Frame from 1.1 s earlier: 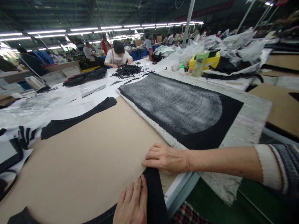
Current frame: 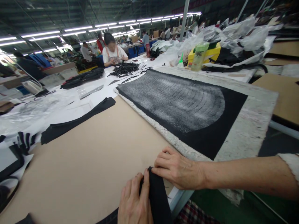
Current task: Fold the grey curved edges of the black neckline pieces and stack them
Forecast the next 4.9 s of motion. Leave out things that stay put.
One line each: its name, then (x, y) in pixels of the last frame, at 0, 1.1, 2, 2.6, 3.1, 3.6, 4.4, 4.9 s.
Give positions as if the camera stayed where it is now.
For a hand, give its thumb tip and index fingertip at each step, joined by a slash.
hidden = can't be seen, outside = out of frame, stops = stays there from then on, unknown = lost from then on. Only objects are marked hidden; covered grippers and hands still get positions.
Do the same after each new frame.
black neckline piece with folded edge: (114, 220) (114, 221) outside outside outside (87, 183) (81, 118) (100, 107)
left hand: (141, 192)/(148, 171) (141, 193)/(151, 170) (136, 205)/(143, 181) (141, 196)/(141, 182) outside (17, 208)/(26, 197) (43, 131)/(32, 132) unknown
right hand: (162, 174)/(154, 172) (162, 175)/(154, 173) (161, 176)/(144, 175) (165, 171)/(145, 176) unknown

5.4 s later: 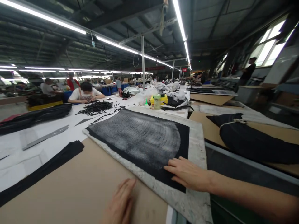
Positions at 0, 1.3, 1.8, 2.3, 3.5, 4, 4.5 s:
black neckline piece with grey edge: hidden (215, 118) (211, 112) (204, 101) hidden hidden hidden
right hand: (173, 179)/(165, 172) (230, 109)/(225, 109) unknown

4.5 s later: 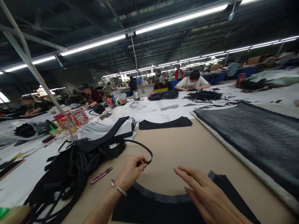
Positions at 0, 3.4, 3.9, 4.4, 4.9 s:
black neckline piece with grey edge: (173, 210) (185, 214) (185, 211) stops
thin black strip: (146, 148) hidden hidden outside (183, 213)
left hand: (147, 163)/(149, 165) outside/(151, 215) unknown

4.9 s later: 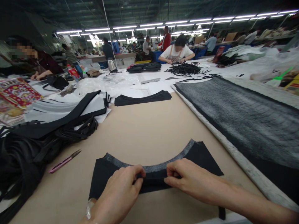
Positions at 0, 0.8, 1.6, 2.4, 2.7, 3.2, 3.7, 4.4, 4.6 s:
thin black strip: (154, 181) (158, 175) (159, 172) stops
left hand: (140, 176)/(145, 181) (145, 172)/(146, 179) (147, 169)/(146, 176) (147, 170)/(146, 176) stops
right hand: (170, 178)/(175, 185) (169, 172)/(173, 176) (170, 166)/(171, 169) (169, 165)/(171, 172) (169, 166)/(170, 171) stops

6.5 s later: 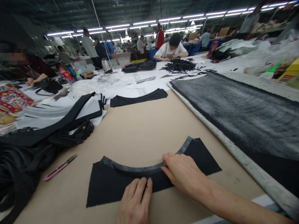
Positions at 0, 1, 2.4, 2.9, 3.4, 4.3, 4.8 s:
thin black strip: (154, 172) (168, 167) (149, 132) (169, 137) (174, 137) stops
left hand: (142, 196)/(151, 181) (151, 189)/(158, 174) (154, 193)/(162, 176) (153, 193)/(161, 175) (155, 191)/(157, 177) stops
right hand: (165, 165)/(166, 167) (178, 160)/(180, 163) (155, 133)/(158, 138) (182, 154)/(182, 156) (186, 156)/(186, 155) stops

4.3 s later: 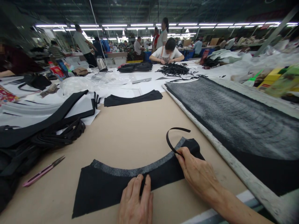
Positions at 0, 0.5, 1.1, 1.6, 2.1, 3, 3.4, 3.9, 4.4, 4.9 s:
thin black strip: (168, 135) (168, 135) (171, 136) (173, 136) (173, 135) (172, 135) (178, 133) (160, 130) (132, 146) (135, 145)
left hand: (146, 191)/(149, 177) (146, 191)/(148, 177) (144, 190)/(148, 177) (145, 191)/(149, 177) (145, 190)/(145, 174) (143, 191)/(144, 176) (143, 192)/(143, 178) (143, 190)/(144, 172) stops
right hand: (179, 155)/(179, 156) (178, 154)/(179, 156) (181, 153)/(181, 155) (184, 153)/(182, 153) (184, 153)/(182, 152) (183, 153)/(182, 151) (188, 150)/(187, 147) (174, 153)/(171, 146) (147, 164)/(144, 165) (148, 165)/(146, 166)

